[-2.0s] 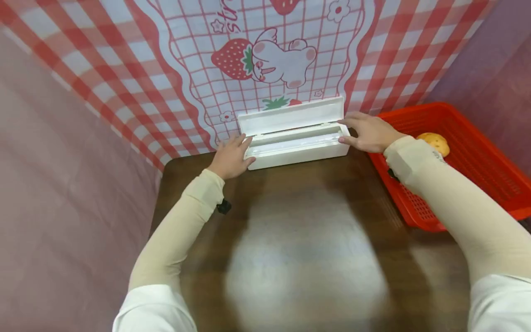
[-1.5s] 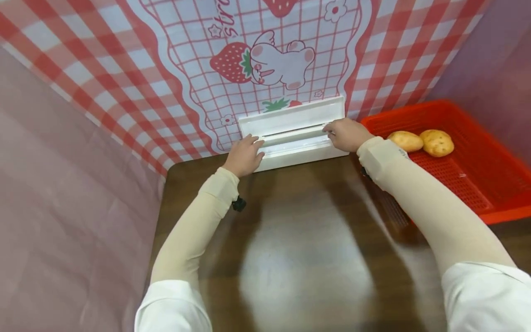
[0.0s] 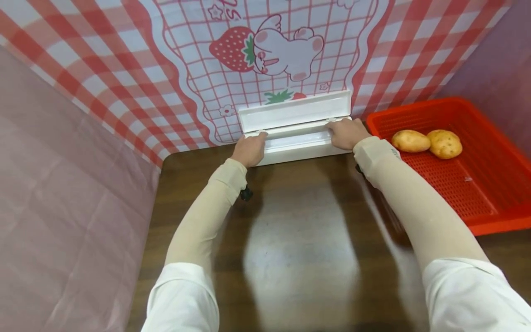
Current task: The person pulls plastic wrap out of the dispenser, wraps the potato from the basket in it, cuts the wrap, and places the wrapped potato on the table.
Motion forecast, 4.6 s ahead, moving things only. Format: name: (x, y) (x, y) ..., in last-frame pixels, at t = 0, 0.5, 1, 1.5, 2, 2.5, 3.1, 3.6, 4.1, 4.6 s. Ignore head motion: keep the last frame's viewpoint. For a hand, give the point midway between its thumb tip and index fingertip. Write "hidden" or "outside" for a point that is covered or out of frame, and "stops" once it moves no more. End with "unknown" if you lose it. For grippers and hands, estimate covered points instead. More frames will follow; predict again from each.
clear plastic wrap sheet: (299, 141) (299, 140) (298, 140) (299, 139) (298, 138) (299, 136) (298, 135) (298, 133) stops
left hand: (271, 138) (272, 140) (270, 145) (267, 144) (264, 140) (261, 140) (257, 140) (259, 136) (256, 133) (254, 129)
right hand: (333, 131) (334, 130) (334, 130) (338, 129) (339, 127) (340, 125) (342, 121) (344, 120) (345, 117) (346, 114)

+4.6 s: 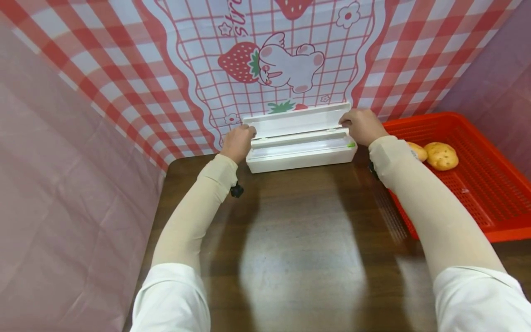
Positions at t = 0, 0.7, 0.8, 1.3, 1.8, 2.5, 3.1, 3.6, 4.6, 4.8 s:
clear plastic wrap sheet: (300, 137) (300, 135) (300, 135) (300, 132) (300, 131) (299, 129) (299, 126) (299, 124) (298, 119) (298, 117)
left hand: (257, 136) (255, 132) (255, 131) (253, 128) (251, 124) (249, 119) (249, 116) (248, 110) (245, 102) (245, 99)
right hand: (346, 124) (347, 119) (347, 118) (349, 115) (351, 109) (353, 103) (353, 97) (353, 93) (359, 84) (360, 81)

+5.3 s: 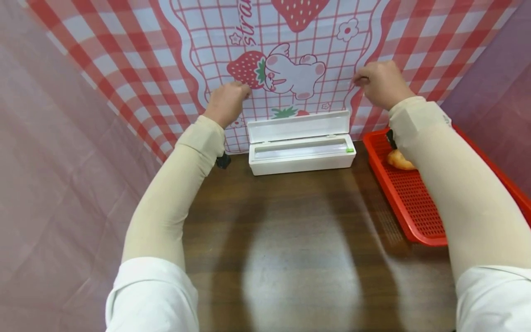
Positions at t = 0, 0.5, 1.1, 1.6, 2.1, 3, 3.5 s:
clear plastic wrap sheet: (302, 118) (302, 114) (303, 111) (303, 108) (304, 103) (305, 98) (304, 95)
left hand: (249, 98) (249, 92) (248, 84) (246, 79) (244, 72) (243, 62) (242, 58)
right hand: (360, 82) (362, 74) (365, 66) (367, 59) (369, 51) (374, 37) (374, 33)

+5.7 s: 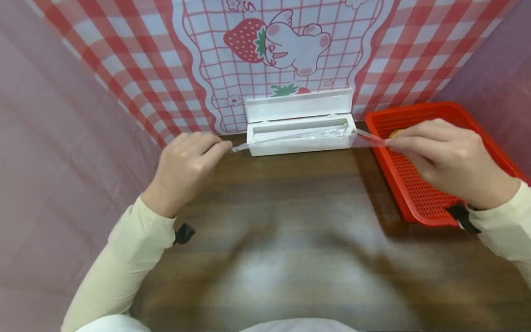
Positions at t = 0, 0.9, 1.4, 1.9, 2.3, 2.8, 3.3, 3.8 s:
clear plastic wrap sheet: (305, 137) (312, 191) stops
left hand: (232, 143) (267, 239) (268, 245) (268, 246) (270, 247) (268, 249) (267, 249) (269, 241)
right hand: (395, 151) (373, 234) (363, 241) (360, 243) (364, 246) (367, 249) (367, 247) (376, 230)

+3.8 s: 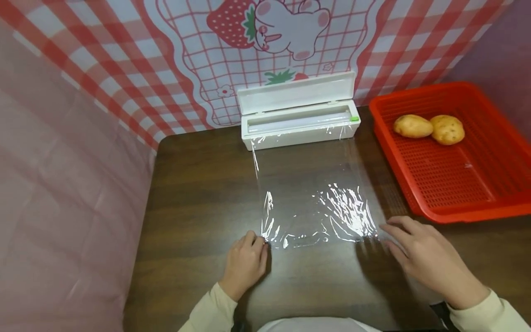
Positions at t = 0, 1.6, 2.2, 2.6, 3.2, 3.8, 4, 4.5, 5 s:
oblong yellow potato: (412, 126) (412, 126) (412, 125) (418, 121) (424, 117) (408, 126) (402, 131) (378, 153) (367, 166)
left hand: (269, 244) (247, 205) stops
right hand: (385, 232) (417, 120) (415, 125) (419, 122) (426, 117) (412, 123) (406, 129) (384, 152) (371, 166)

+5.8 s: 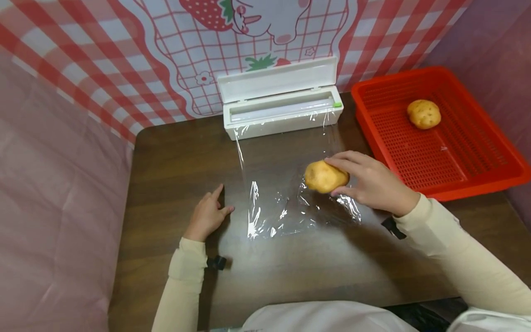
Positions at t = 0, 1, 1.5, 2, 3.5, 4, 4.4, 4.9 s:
oblong yellow potato: (326, 176) (305, 203) (301, 207) (301, 205) stops
right hand: (333, 179) (309, 205) (305, 208) (305, 206) (305, 207) (308, 210) (308, 205) (308, 203)

